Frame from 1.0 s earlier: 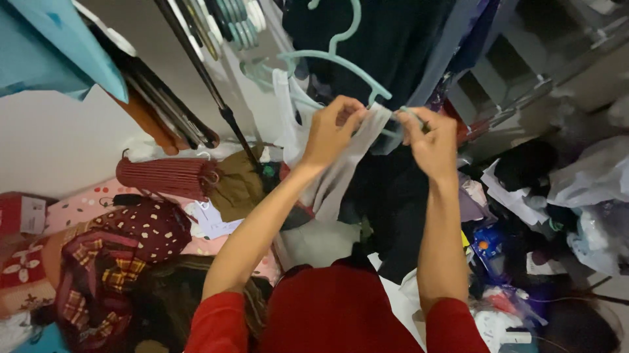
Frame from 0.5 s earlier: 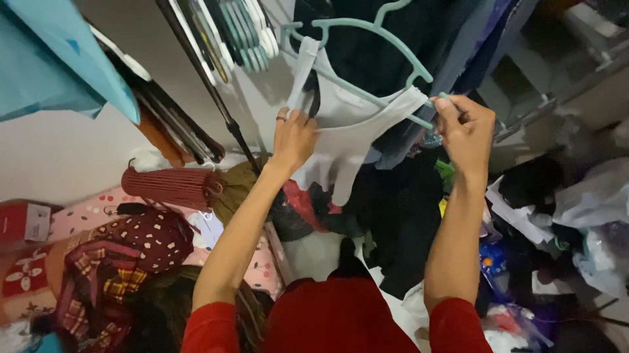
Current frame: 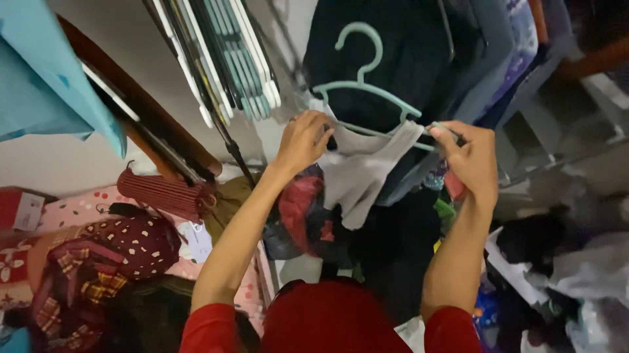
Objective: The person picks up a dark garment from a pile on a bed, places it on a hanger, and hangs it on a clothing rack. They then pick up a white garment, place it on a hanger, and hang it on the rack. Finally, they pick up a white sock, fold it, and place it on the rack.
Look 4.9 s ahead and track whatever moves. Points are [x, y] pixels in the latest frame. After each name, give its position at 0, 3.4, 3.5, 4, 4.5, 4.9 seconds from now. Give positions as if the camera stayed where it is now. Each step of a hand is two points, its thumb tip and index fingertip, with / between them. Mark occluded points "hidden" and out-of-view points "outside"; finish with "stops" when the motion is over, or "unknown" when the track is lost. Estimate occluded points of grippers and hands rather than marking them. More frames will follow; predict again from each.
mint green plastic hanger: [361, 88] [415, 54] [415, 54] [415, 54] hidden hidden
white tank top: [356, 176] [357, 119] [358, 122] [347, 110] [329, 155] [319, 174]
right hand: [433, 131]/[430, 129] [359, 154]/[367, 150] [353, 162]/[354, 160] [332, 200]/[328, 191] [325, 240]/[324, 228] [304, 251]/[304, 252]

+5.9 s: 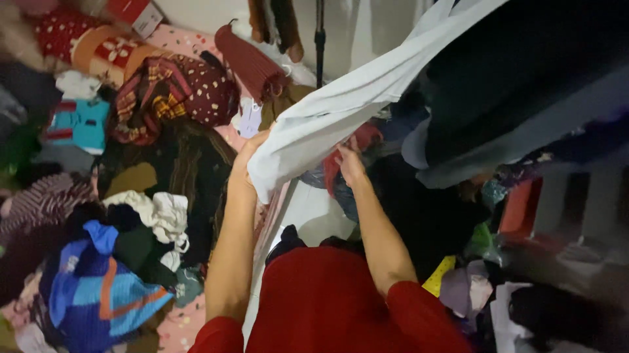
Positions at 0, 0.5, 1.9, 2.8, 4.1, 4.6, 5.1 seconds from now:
white tank top: [344, 103] [335, 119] [401, 91] [397, 95] [400, 94] [413, 46] [413, 46]
left hand: [270, 125]/[276, 131] [260, 121]/[269, 126] [365, 156]/[366, 142] [357, 163]/[359, 162] [362, 174]/[366, 169] [327, 183]/[333, 172] [223, 232]/[232, 236]
right hand: [336, 141]/[350, 132] [373, 161]/[375, 157] [366, 177]/[389, 141] [378, 176]/[399, 142] [398, 141]/[405, 137] [358, 161]/[358, 155] [264, 204]/[263, 203]

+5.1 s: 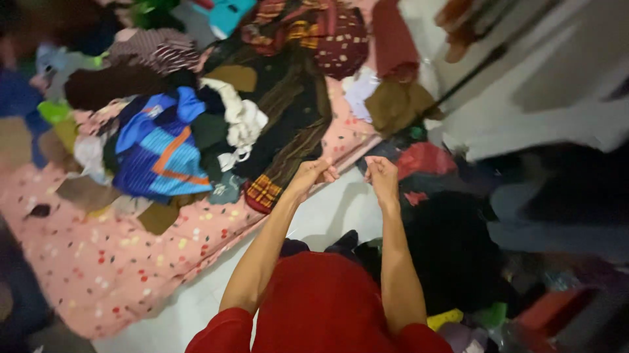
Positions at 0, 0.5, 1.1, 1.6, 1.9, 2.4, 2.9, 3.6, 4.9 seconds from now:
cream white garment: [232, 106] [232, 106] [232, 106] [232, 106] [232, 106] [232, 106] [231, 96] [185, 67] [253, 57]
left hand: [333, 160]/[335, 168] [225, 173]/[232, 170] [201, 145]/[206, 143] [209, 133]/[210, 133] [210, 139]/[211, 131] [197, 130]/[192, 131] [199, 139]/[194, 143] [200, 104]/[197, 100] [201, 29]/[205, 24]
right hand: [370, 161]/[367, 159] [269, 159]/[268, 158] [247, 132]/[247, 132] [246, 124]/[248, 124] [243, 128]/[245, 125] [233, 131]/[241, 124] [236, 128]/[242, 127] [191, 49]/[191, 46] [306, 19]/[308, 14]

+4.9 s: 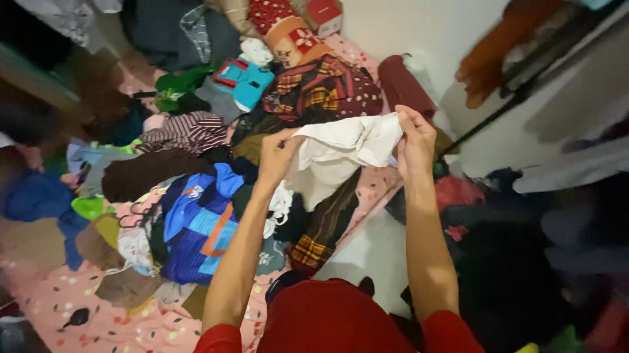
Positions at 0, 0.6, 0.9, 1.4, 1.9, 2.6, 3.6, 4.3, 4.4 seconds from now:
cream white garment: [342, 149] [415, 186] [446, 201] [468, 200] [458, 196] [438, 162] [405, 164] [413, 160] [416, 161]
left hand: [303, 136]/[306, 131] [449, 151]/[460, 145] [506, 169]/[515, 166] [523, 163]/[528, 163] [460, 173]/[451, 161] [367, 107]/[369, 102] [452, 126]/[459, 122] [423, 104]/[418, 103] [418, 101]/[412, 103]
right hand: [400, 116]/[398, 110] [452, 183]/[466, 159] [473, 181]/[475, 177] [517, 173]/[507, 176] [502, 177]/[503, 169] [568, 191]/[557, 183] [429, 170]/[426, 173] [450, 167]/[444, 166] [461, 163]/[452, 159]

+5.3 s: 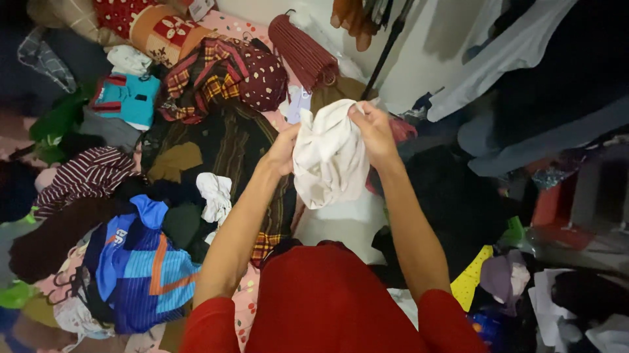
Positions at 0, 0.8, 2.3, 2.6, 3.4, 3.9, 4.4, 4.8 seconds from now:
cream white garment: [329, 155] [311, 133] [330, 152] [325, 131] [322, 137] [314, 129] [309, 132] [313, 140]
left hand: [311, 118]/[325, 123] [286, 109]/[304, 107] [333, 111]/[344, 104] [279, 99]/[290, 94] [219, 108]/[221, 101] [213, 106]/[218, 108] [219, 96]/[217, 97] [229, 99]/[227, 101]
right hand: [347, 107]/[346, 109] [316, 136]/[319, 128] [362, 131]/[359, 120] [398, 123]/[391, 117] [426, 132]/[423, 129] [400, 129]/[401, 124] [397, 124]/[396, 123] [406, 131]/[401, 129]

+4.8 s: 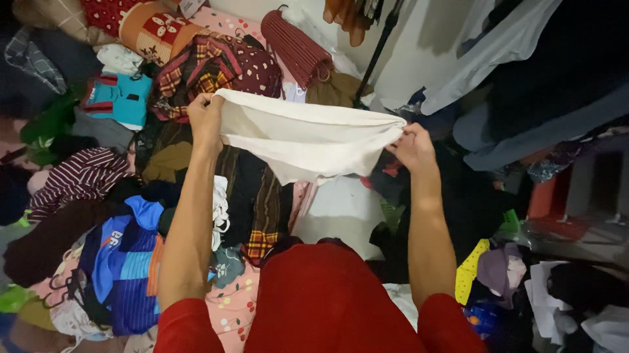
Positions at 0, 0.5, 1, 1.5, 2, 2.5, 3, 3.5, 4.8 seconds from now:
cream white garment: [310, 137] [316, 141] [320, 159] [332, 147] [317, 134] [325, 144] [357, 146] [374, 141] [419, 139]
left hand: [222, 97]/[221, 99] [226, 105]/[226, 109] [238, 123]/[239, 128] [241, 113]/[243, 115] [226, 87]/[227, 89] [242, 77]/[244, 76] [274, 80]/[269, 71] [349, 79]/[354, 69] [404, 120]/[409, 120]
right hand: [403, 127]/[398, 125] [398, 129]/[392, 125] [402, 182]/[396, 150] [430, 148]/[434, 146] [416, 162]/[420, 155] [428, 178]/[431, 172] [486, 176]/[493, 173] [439, 131]/[439, 124] [483, 110]/[495, 94]

